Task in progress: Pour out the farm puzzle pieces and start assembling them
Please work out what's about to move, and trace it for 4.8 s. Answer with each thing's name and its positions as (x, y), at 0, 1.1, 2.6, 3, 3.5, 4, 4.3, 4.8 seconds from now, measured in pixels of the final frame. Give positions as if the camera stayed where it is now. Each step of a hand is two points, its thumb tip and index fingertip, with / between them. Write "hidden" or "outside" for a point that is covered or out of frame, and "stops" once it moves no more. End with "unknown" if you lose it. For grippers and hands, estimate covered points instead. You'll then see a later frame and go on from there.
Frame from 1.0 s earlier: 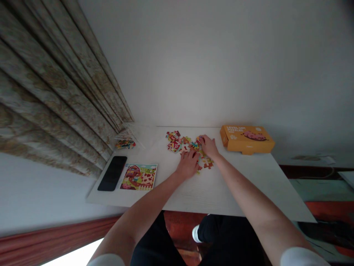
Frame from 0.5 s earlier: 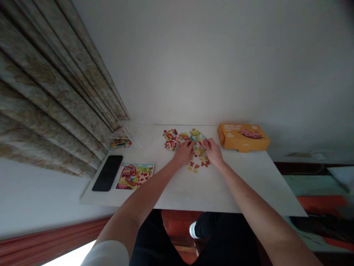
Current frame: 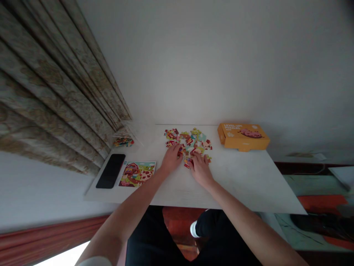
red puzzle piece: hidden (176, 173) (176, 177) (178, 180) (180, 184) (185, 181) (190, 177) (189, 176)
red and purple puzzle piece: hidden (193, 179) (187, 180) (188, 178) (188, 179) (181, 181) (172, 185) (173, 186)
left hand: (179, 154)/(183, 145) (171, 173)/(177, 162) (176, 176)/(176, 170) (175, 179)/(177, 175) (179, 167)/(190, 163) (175, 168)/(183, 166) (171, 172)/(172, 167) (173, 175)/(176, 168)
right hand: (189, 161)/(187, 159) (193, 166)/(195, 160) (189, 166)/(186, 163) (191, 167)/(186, 161) (184, 173)/(191, 169) (189, 179)/(186, 173) (194, 173)/(192, 169) (192, 175)/(190, 168)

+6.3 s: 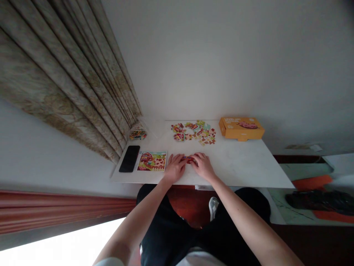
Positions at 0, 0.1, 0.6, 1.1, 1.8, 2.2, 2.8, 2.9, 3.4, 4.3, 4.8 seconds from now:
red and white puzzle piece: hidden hidden hidden hidden hidden (189, 146) (196, 154) (196, 153) (183, 150) stops
left hand: (183, 165)/(189, 161) (184, 166)/(190, 162) (181, 156)/(184, 151) (178, 141)/(179, 134) (181, 140)/(181, 134) (185, 151)/(186, 143) (190, 166)/(193, 158) (190, 168)/(193, 162) stops
right hand: (191, 161)/(189, 158) (192, 161)/(190, 158) (191, 158)/(191, 156) (188, 161)/(189, 156) (190, 159)/(191, 155) (196, 154)/(196, 149) (198, 154)/(199, 150) (198, 152)/(198, 148) (186, 149)/(183, 146) stops

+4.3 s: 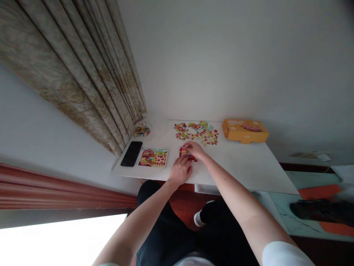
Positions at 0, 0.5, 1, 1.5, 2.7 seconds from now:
left hand: (190, 166)/(193, 162) (190, 166)/(192, 161) (190, 163)/(191, 157) (188, 164)/(192, 160) (179, 140)/(179, 132)
right hand: (186, 148)/(184, 146) (187, 150)/(186, 146) (199, 163)/(196, 159) (199, 139)/(199, 139) (183, 138)/(183, 132)

